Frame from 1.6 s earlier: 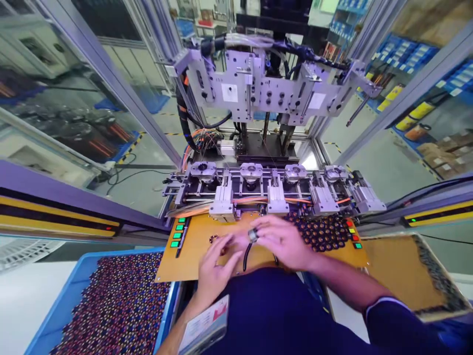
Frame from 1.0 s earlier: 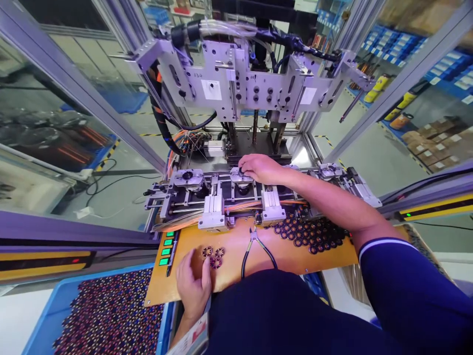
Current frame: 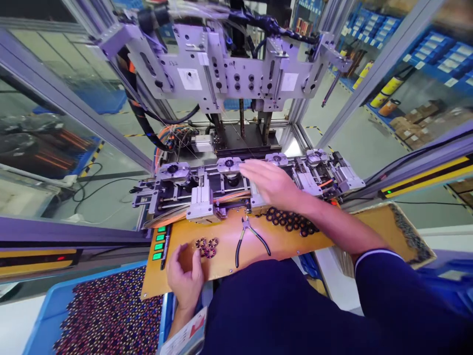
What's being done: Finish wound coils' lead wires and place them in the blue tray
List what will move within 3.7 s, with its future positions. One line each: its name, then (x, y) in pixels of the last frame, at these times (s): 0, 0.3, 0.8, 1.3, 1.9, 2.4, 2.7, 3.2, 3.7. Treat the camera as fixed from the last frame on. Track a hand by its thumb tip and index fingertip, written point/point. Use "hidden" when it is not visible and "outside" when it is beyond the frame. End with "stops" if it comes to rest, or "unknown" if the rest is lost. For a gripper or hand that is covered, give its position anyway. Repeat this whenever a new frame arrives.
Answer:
black unwound stator core: hidden (284, 224) (267, 253) (266, 218) (273, 158) stops
black unwound stator core: hidden hidden hidden hidden hidden hidden hidden (309, 231) (284, 251)
left hand: (197, 252)/(182, 245) (198, 253)/(196, 248) (269, 259)/(270, 245) (230, 254)/(223, 243) (197, 249)/(183, 241) (198, 248)/(182, 242) (198, 249)/(180, 242) (200, 257)/(202, 257) (286, 256)/(287, 244)
right hand: (257, 182)/(237, 176) (285, 231)/(281, 230) (275, 260)/(268, 261) (271, 220)/(267, 223) (278, 159)/(275, 163) (288, 164)/(275, 164) (285, 165)/(273, 163) (309, 234)/(305, 231) (291, 258)/(286, 256)

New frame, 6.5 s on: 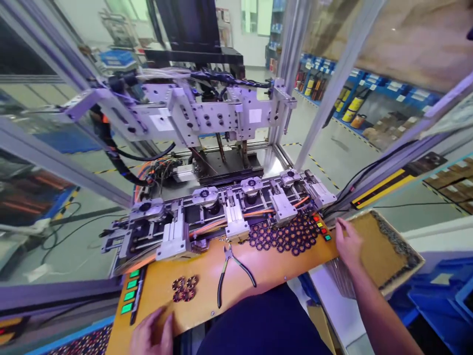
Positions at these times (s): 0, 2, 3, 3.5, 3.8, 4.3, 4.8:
right hand: (336, 221)/(333, 219) (322, 227)/(323, 233) outside outside outside outside outside

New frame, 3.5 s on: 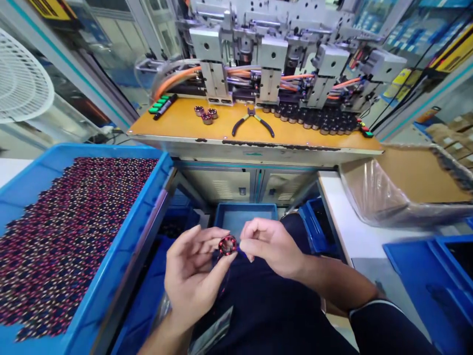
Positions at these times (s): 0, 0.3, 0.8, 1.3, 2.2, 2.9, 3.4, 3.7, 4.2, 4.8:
red wire-wound coil: (228, 247) (235, 248) (241, 245) (241, 251) (242, 261) (241, 267) (237, 270) (236, 274) (237, 276) (241, 262)
left hand: (232, 252)/(198, 225) (234, 258)/(212, 229) (238, 259)/(239, 238) (242, 261)/(240, 244) (243, 271)/(240, 252) (246, 286)/(245, 254) (245, 290)/(243, 263) (235, 298)/(244, 266) (238, 300)/(247, 268) (243, 284)/(248, 254)
right hand: (235, 255)/(246, 248) (236, 263)/(246, 246) (248, 243)/(255, 244) (249, 251)/(258, 249) (246, 246)/(257, 248) (251, 259)/(253, 269) (257, 280)/(261, 280) (253, 278)/(247, 265) (248, 279)/(249, 277) (251, 261)/(250, 264)

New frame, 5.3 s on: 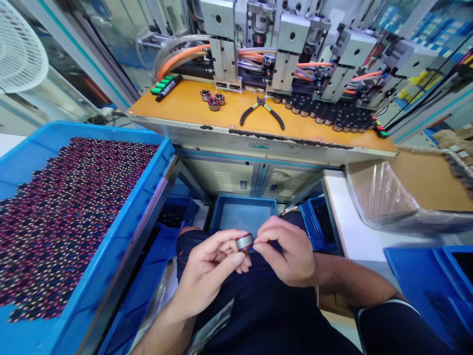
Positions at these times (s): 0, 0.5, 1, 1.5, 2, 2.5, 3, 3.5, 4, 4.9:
red wire-wound coil: (245, 243) (248, 263) (252, 244) (259, 250) (256, 244) (252, 261) (236, 261) (236, 245) (240, 238) (248, 235)
left hand: (243, 254)/(248, 235) (224, 280)/(247, 244) (254, 273)/(240, 258) (257, 253)/(258, 248) (256, 254)/(254, 239) (245, 261)/(262, 261) (219, 291)/(222, 251) (240, 263)/(234, 248) (243, 250)/(236, 238) (247, 251)/(243, 225)
right hand: (256, 245)/(256, 250) (263, 268)/(258, 267) (266, 245)/(263, 246) (269, 271)/(268, 258) (269, 253)/(268, 254) (263, 260)/(262, 265) (250, 255)/(253, 258) (255, 241)/(255, 248) (249, 247)/(257, 255) (254, 241)/(249, 236)

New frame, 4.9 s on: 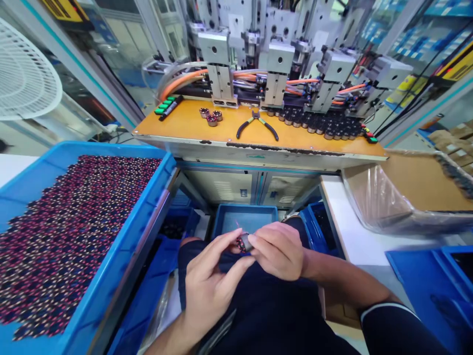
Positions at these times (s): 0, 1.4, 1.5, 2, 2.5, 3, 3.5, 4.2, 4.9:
red wire-wound coil: (245, 243) (236, 256) (230, 252) (193, 252) (198, 246) (211, 248) (215, 248) (217, 253) (216, 255)
green and black cutting pliers: (256, 120) (256, 120) (256, 120) (251, 122) (274, 217) (246, 271) (248, 267) (257, 263) (251, 268)
left hand: (245, 259)/(240, 234) (231, 270)/(237, 258) (227, 270)/(235, 263) (196, 264)/(194, 256) (198, 255)/(196, 248) (208, 259)/(211, 252) (210, 260)/(214, 251) (218, 265)/(192, 261) (218, 271)/(189, 261)
right hand: (251, 249)/(246, 244) (244, 254)/(252, 268) (241, 241)/(251, 255) (238, 133)/(256, 128) (278, 235)/(263, 217) (263, 297)/(235, 260) (263, 293)/(234, 259) (277, 297)/(244, 258) (269, 305)/(237, 278)

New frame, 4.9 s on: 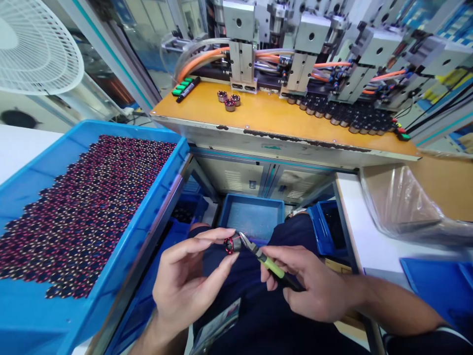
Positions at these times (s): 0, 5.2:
green and black cutting pliers: (265, 259) (305, 93)
red wire-wound coil: (230, 105) (226, 204)
left hand: (233, 259)/(208, 246) (247, 223)/(229, 194)
right hand: (283, 299)/(252, 268) (263, 232)/(261, 231)

